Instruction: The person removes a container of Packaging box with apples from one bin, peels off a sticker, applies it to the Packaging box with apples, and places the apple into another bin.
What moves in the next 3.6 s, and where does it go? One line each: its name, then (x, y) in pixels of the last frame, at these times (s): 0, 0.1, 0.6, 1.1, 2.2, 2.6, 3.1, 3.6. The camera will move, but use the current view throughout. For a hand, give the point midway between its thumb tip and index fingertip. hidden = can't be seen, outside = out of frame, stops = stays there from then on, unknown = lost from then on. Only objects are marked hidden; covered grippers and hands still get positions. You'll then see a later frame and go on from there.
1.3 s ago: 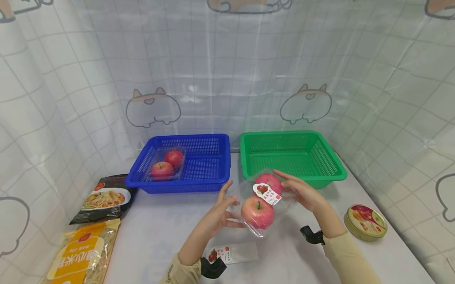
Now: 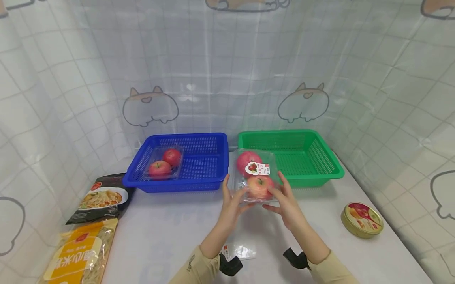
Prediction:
clear plastic box of two apples: (256, 176) (257, 174) (267, 164) (286, 153) (301, 145) (301, 147) (301, 149) (302, 151)
left hand: (230, 182) (232, 181) (239, 174) (238, 173) (240, 175) stops
right hand: (269, 180) (271, 179) (283, 170) (302, 157) (316, 145) (316, 146) stops

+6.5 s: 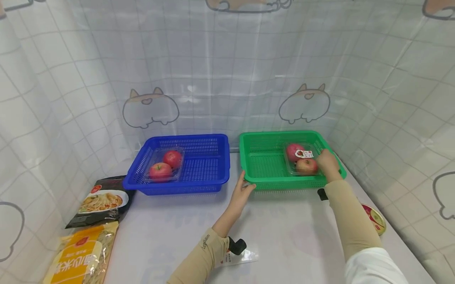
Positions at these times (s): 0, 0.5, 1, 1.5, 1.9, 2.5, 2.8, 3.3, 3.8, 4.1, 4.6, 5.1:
left hand: (242, 178) (240, 177) (236, 178) (229, 179) (216, 180) (199, 183) (188, 184) (165, 186) (131, 185) (124, 183) stops
right hand: (318, 156) (307, 152) (291, 151) (270, 154) (261, 156) (250, 158) (247, 159) (243, 161) (241, 163) (242, 164) (239, 162) (213, 156)

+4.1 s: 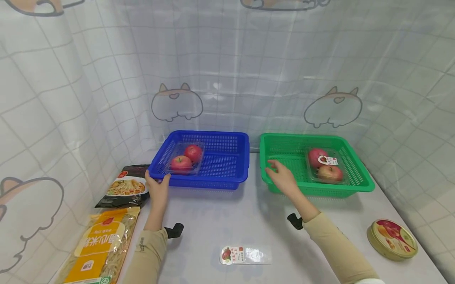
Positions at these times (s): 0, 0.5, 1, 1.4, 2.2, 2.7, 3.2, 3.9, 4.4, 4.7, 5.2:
right hand: (262, 165) (259, 162) (234, 154) (211, 153) (198, 158) (195, 160) (192, 165) stops

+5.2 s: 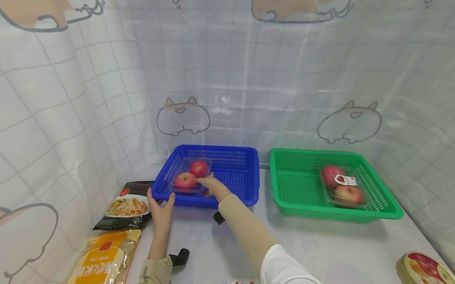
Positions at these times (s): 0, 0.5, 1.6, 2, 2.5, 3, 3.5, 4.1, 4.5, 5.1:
clear plastic box of two apples: (193, 175) (193, 175) (197, 173) (200, 166) (201, 165) (202, 164) (203, 165) (207, 167) (215, 172) (228, 183)
left hand: (153, 192) (152, 192) (152, 191) (149, 190) (172, 173) (175, 172) (179, 169) (178, 170) (183, 172) (194, 177)
right hand: (197, 178) (198, 180) (204, 172) (207, 166) (209, 166) (209, 165) (211, 166) (236, 155) (240, 150) (243, 166)

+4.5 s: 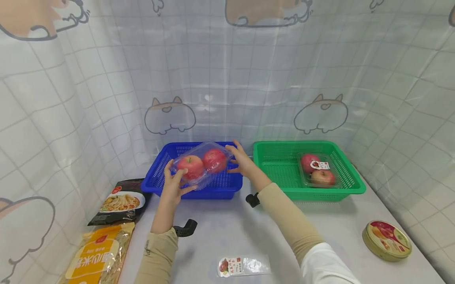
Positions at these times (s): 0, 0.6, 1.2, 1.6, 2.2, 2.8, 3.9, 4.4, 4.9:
clear plastic box of two apples: (201, 164) (213, 173) (230, 179) (242, 187) (249, 209) (251, 217) stops
left hand: (171, 166) (182, 169) (199, 171) (209, 178) (215, 199) (220, 208) (220, 209) (216, 211) (211, 233)
right hand: (223, 143) (227, 157) (247, 167) (260, 179) (269, 204) (269, 213) (266, 214) (268, 215) (263, 228)

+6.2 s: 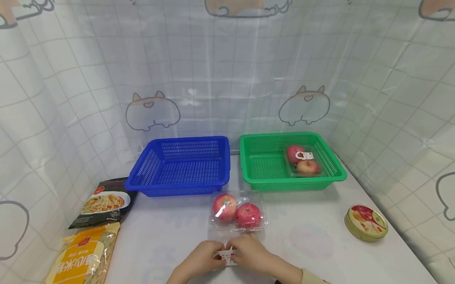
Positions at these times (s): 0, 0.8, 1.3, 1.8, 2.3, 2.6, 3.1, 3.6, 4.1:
white and red fruit sticker: (223, 256) (228, 256) (232, 252) (235, 235) (240, 203) stops
glossy white sticker backing sheet: (232, 260) (238, 266) (236, 264) (236, 260) stops
left hand: (219, 264) (213, 249) (211, 249) (201, 245) (215, 208) (225, 204) (226, 209) (229, 207) (228, 206)
right hand: (223, 258) (218, 251) (221, 253) (232, 231) (240, 198) (237, 198) stops

